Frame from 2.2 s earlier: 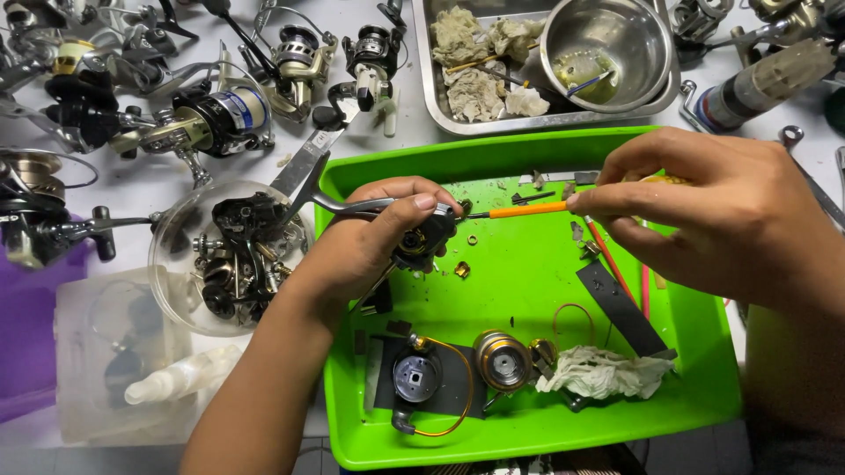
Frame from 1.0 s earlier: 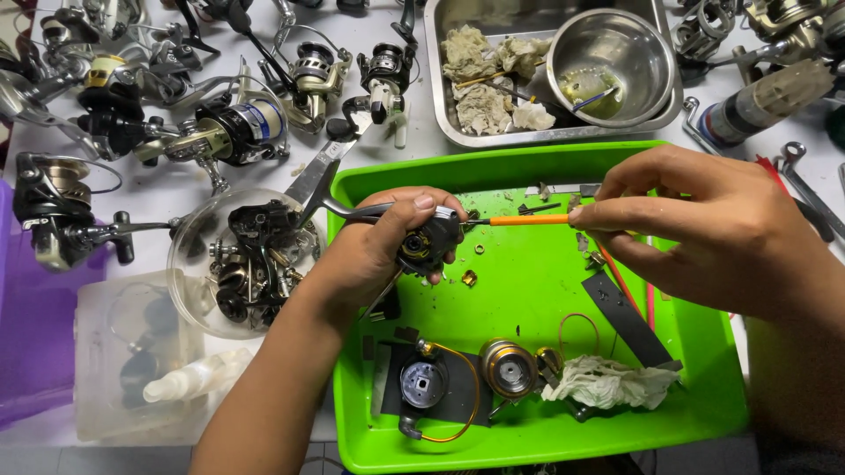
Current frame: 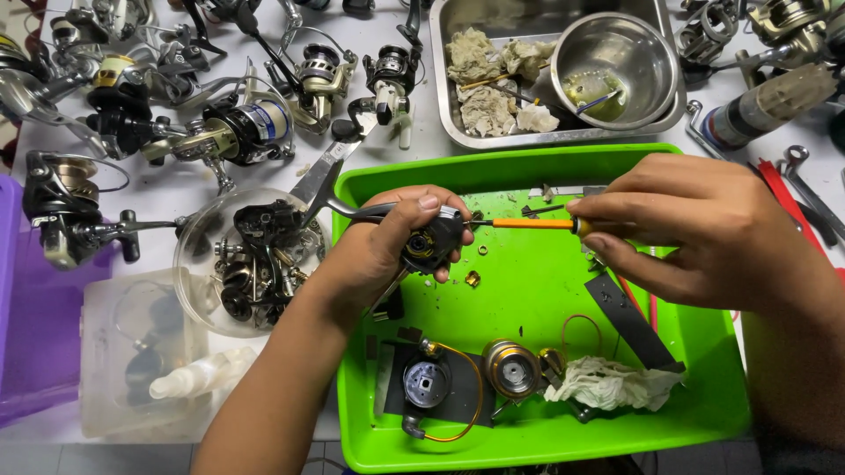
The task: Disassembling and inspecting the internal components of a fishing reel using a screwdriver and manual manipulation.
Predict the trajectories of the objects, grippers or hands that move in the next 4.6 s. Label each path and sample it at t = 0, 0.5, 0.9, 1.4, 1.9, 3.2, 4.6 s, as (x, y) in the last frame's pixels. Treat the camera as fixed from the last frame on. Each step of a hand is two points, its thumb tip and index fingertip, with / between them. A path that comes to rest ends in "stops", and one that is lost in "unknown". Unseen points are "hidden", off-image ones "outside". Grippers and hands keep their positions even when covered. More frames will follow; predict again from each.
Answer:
dark grey fishing reel body: (428, 237) (433, 244) (435, 245) (435, 243) (428, 213) (432, 208) (432, 206)
orange and yellow screwdriver: (580, 226) (584, 225) (583, 224) (582, 223) (588, 215) (555, 212) (547, 211)
left hand: (439, 202)/(466, 220) (444, 205)/(470, 226) (446, 207)/(472, 228) (445, 206)/(473, 224) (465, 225)/(461, 197) (468, 216)/(464, 190) (463, 208)/(452, 175)
right hand: (587, 241)/(578, 213) (590, 238)/(577, 212) (592, 237)/(576, 211) (596, 231)/(582, 227) (593, 234)/(587, 207) (560, 232)/(569, 205) (544, 250)/(563, 183)

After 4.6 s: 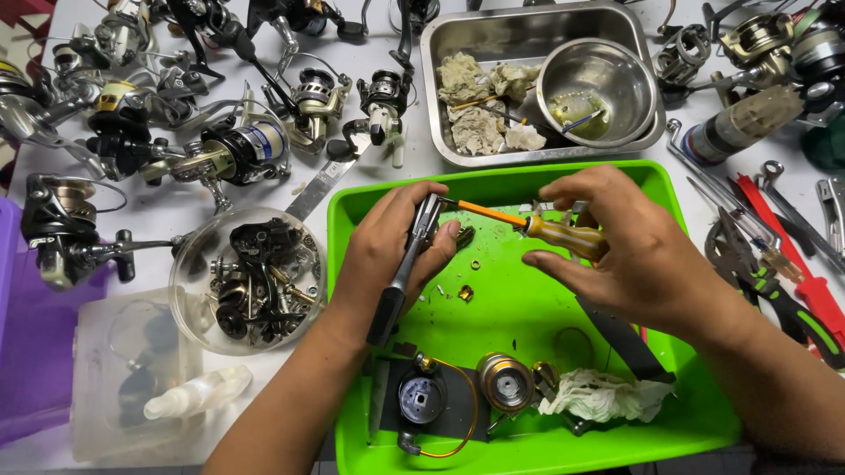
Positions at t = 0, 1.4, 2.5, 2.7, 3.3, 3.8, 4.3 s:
dark grey fishing reel body: (424, 222) (421, 223) (391, 214) (363, 197) (360, 197) (396, 211) (438, 257)
orange and yellow screwdriver: (532, 226) (529, 229) (558, 218) (580, 209) (559, 326) (558, 334) (558, 334)
left hand: (454, 223)/(443, 192) (447, 224)/(438, 194) (424, 212)/(417, 178) (393, 194)/(392, 163) (382, 192)/(385, 162) (390, 196)/(425, 174) (466, 299)/(456, 169)
right hand: (533, 262)/(548, 198) (532, 248)/(536, 221) (555, 242)/(539, 199) (588, 228)/(573, 195) (569, 352)/(559, 319) (590, 222)/(578, 151) (461, 270)/(452, 239)

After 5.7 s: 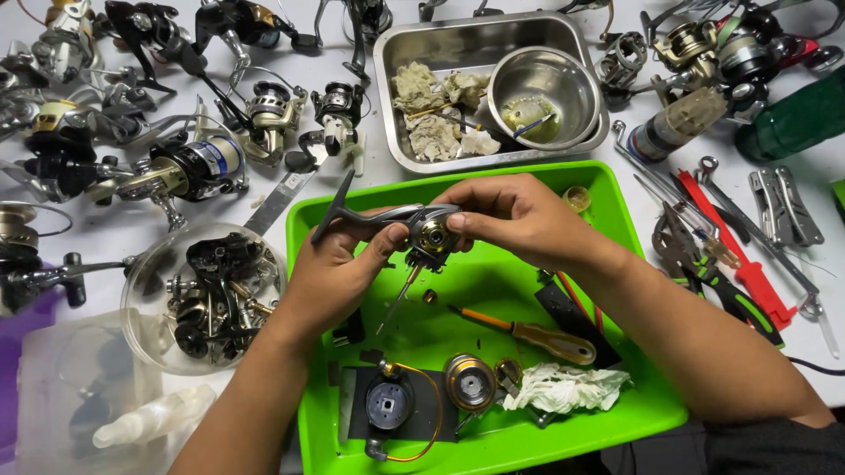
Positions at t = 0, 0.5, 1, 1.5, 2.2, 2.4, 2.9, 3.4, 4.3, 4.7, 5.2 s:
dark grey fishing reel body: (429, 232) (440, 218) (463, 159) (450, 176) (442, 195) stops
left hand: (400, 229)/(411, 212) (405, 226)/(418, 206) (391, 215)/(389, 202) (400, 222)/(393, 201) (390, 222)/(390, 220) (392, 224)/(391, 214) (397, 224)/(390, 209) (394, 223)/(390, 223) (394, 222)/(384, 227) (408, 232)/(393, 217) (401, 228)/(391, 225)
right hand: (452, 221)/(431, 209) (468, 198)/(446, 188) (496, 153)/(481, 142) (483, 170)/(469, 156) (466, 204)/(456, 168) stops

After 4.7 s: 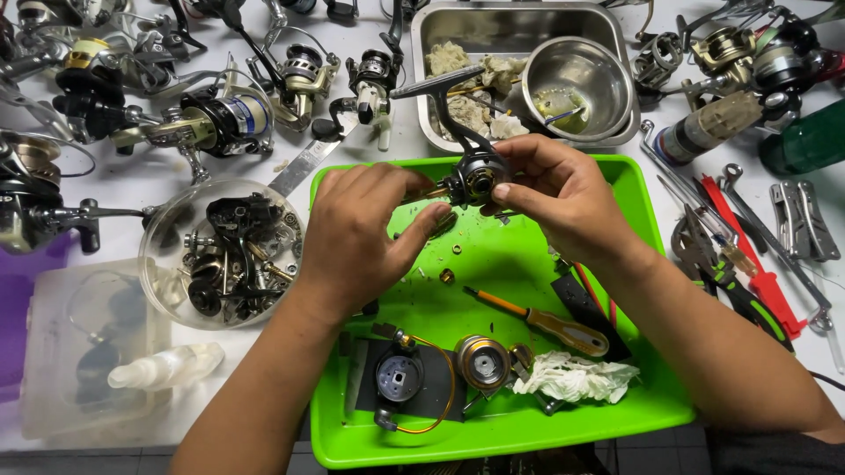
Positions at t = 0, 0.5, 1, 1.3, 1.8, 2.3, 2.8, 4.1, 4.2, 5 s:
dark grey fishing reel body: (479, 175) (480, 175) (480, 176) (479, 177) (479, 186) (470, 204) (470, 221) stops
left hand: (443, 204)/(429, 188) (436, 199)/(426, 197) (439, 208)/(428, 194) (440, 207)/(427, 197) (453, 216)/(446, 186) (457, 227)/(454, 215) (454, 221)/(463, 213) (461, 222)/(453, 219) (459, 222)/(451, 219) (452, 225)/(450, 217)
right hand: (496, 192)/(494, 151) (497, 192)/(492, 152) (498, 192)/(493, 152) (497, 193)/(492, 153) (509, 187)/(478, 172) (493, 199)/(462, 193) (485, 215)/(457, 230) (480, 228)/(454, 250) (478, 230)/(453, 251) (481, 228)/(446, 247)

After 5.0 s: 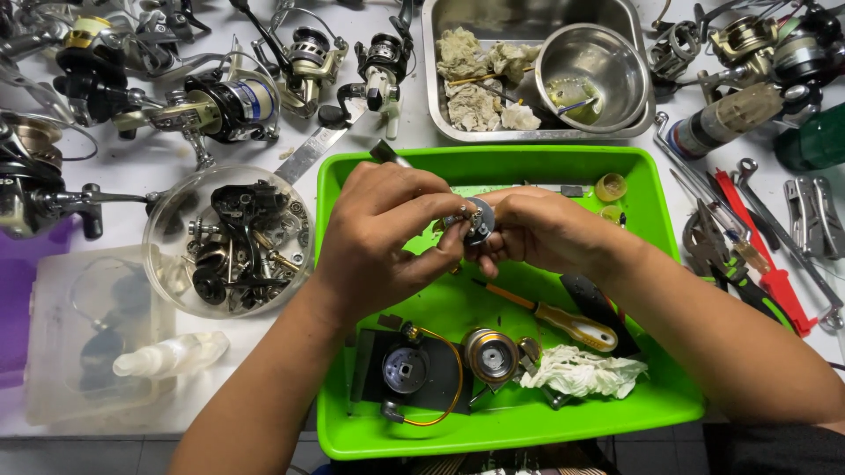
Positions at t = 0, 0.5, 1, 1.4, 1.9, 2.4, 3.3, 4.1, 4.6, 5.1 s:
dark grey fishing reel body: (475, 220) (475, 185) (485, 173) (485, 170) (484, 171) (483, 172) (485, 174) (469, 178) (464, 178) (434, 191)
left hand: (462, 219)/(461, 210) (448, 195)/(428, 200) (443, 193)/(432, 195) (440, 193)/(438, 187) (440, 190)/(438, 183) (442, 187)/(439, 187) (443, 188)/(434, 196) (455, 210)/(453, 169) (465, 212)/(459, 158) (434, 183)/(431, 169)
right hand: (490, 223)/(453, 241) (500, 197)/(478, 181) (505, 186)/(499, 167) (507, 184)/(506, 162) (505, 181)/(496, 161) (504, 181)/(497, 167) (504, 185)/(500, 154) (493, 195)/(493, 159) (484, 202)/(493, 171) (507, 193)/(500, 157)

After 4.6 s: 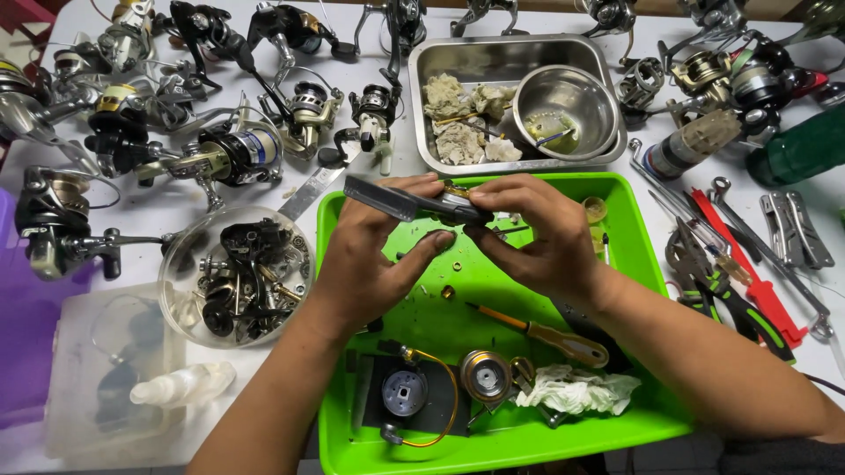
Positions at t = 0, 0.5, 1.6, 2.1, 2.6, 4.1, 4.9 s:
dark grey fishing reel body: (449, 206) (423, 219) (406, 202) (410, 206) (408, 236) (393, 187) (374, 181)
small crumpled tissue wad: (502, 150) (502, 150) (502, 150) (493, 139) (395, 224) (472, 101) (417, 183)
left hand: (451, 236)/(442, 188) (423, 212)/(420, 199) (361, 176)/(388, 168) (366, 177)/(393, 168) (385, 185)/(418, 169) (330, 162)/(342, 131) (300, 158)/(324, 126)
right hand: (469, 227)/(474, 199) (488, 218)/(480, 187) (514, 109)/(490, 80) (495, 113)/(502, 115) (395, 219)/(388, 213) (475, 76)/(494, 118) (420, 199)/(416, 188)

